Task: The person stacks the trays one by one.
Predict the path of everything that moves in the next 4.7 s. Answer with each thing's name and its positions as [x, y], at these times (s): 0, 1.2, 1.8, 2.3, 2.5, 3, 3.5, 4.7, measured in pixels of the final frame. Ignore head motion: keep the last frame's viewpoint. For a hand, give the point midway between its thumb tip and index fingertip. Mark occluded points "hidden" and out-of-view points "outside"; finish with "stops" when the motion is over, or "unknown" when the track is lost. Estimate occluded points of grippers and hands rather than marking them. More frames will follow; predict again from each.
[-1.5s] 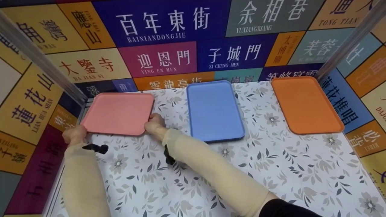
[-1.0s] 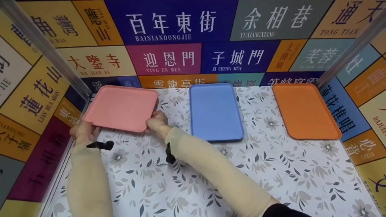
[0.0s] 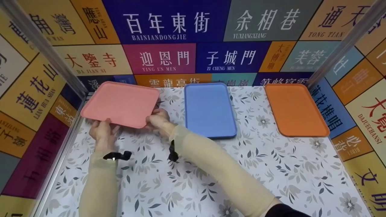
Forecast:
pink tray: [121, 104] [129, 108] [141, 113] [153, 114] [157, 111] [176, 104] [200, 103] [212, 110]
left hand: [111, 115] [115, 116] [122, 116] [132, 112] [136, 108] [155, 99] [177, 97] [191, 106]
right hand: [153, 114] [167, 104] [171, 102] [180, 103] [185, 101] [205, 98] [227, 99] [237, 112]

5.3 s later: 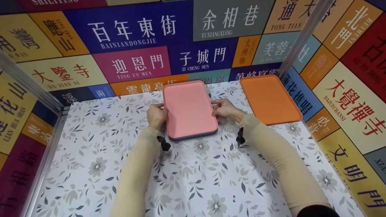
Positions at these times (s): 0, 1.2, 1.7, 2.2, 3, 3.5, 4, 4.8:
orange tray: [270, 99] [270, 99] [270, 99] [270, 99] [269, 99] [269, 100] [264, 102] [255, 111]
left hand: [169, 105] [184, 96] [210, 95] [229, 102] [236, 111] [240, 111] [247, 112] [240, 118]
right hand: [214, 106] [225, 106] [245, 101] [271, 96] [296, 102] [295, 105] [291, 111] [284, 123]

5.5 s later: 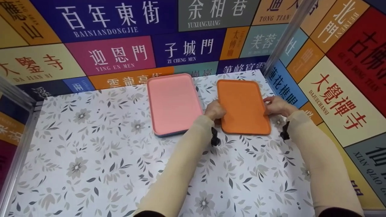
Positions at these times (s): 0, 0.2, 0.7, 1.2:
orange tray: [243, 107] [244, 107] [239, 100] [222, 95]
left hand: [225, 107] [226, 106] [221, 98] [202, 95]
right hand: [266, 105] [268, 106] [263, 98] [246, 91]

